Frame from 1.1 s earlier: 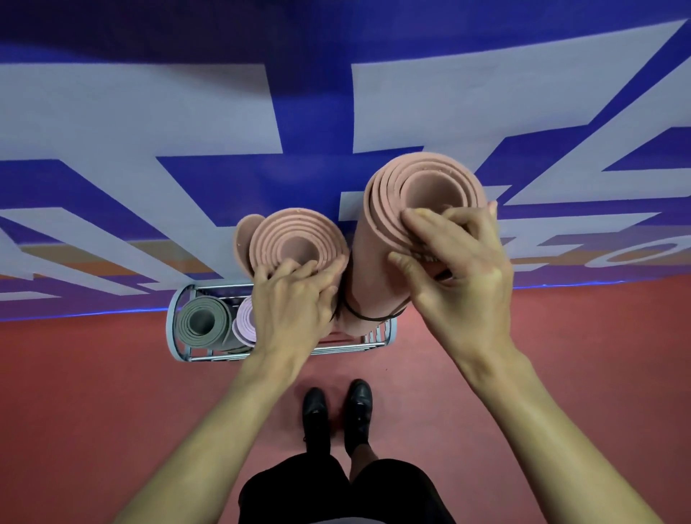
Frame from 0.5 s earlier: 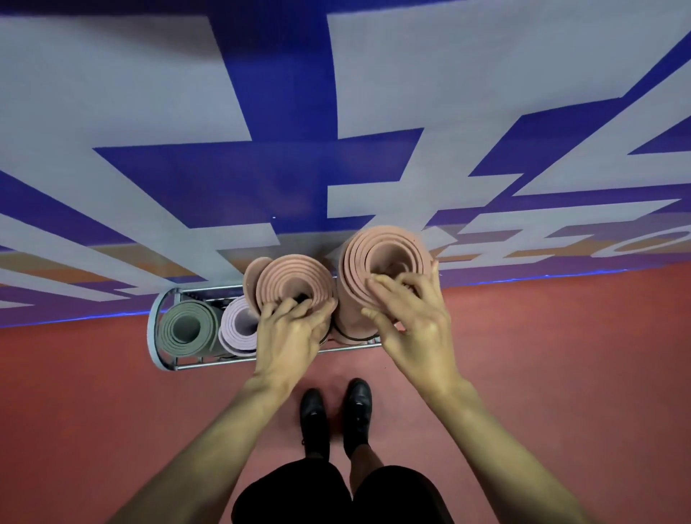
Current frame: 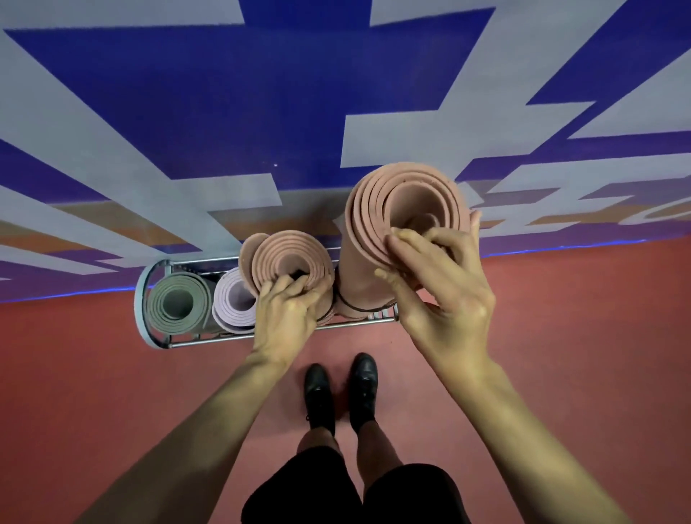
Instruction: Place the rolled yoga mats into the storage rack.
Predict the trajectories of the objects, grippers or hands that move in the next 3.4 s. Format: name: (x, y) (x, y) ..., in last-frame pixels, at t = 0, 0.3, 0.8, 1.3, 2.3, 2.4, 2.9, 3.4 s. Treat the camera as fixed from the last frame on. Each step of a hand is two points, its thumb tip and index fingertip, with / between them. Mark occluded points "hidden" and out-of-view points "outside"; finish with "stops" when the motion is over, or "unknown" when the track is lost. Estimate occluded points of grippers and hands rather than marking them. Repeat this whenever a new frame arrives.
rolled pink yoga mat: (289, 267) (304, 269) (307, 279) (313, 270) (309, 272) (309, 275) stops
rolled pink yoga mat: (399, 225) (398, 287) (368, 285) stops
left hand: (309, 301)/(326, 279) (316, 307)/(337, 287) (317, 321)/(331, 301) (335, 316)/(333, 287) (334, 276)/(322, 252) (335, 279)/(323, 257) (335, 283)/(321, 260) (315, 302)/(306, 275)
right hand: (391, 261)/(398, 237) (384, 324)/(386, 302) (367, 313)/(353, 298) (360, 315)/(357, 285) (348, 286)/(359, 262) (348, 288)/(359, 263) (350, 287)/(361, 260) (342, 304)/(357, 280)

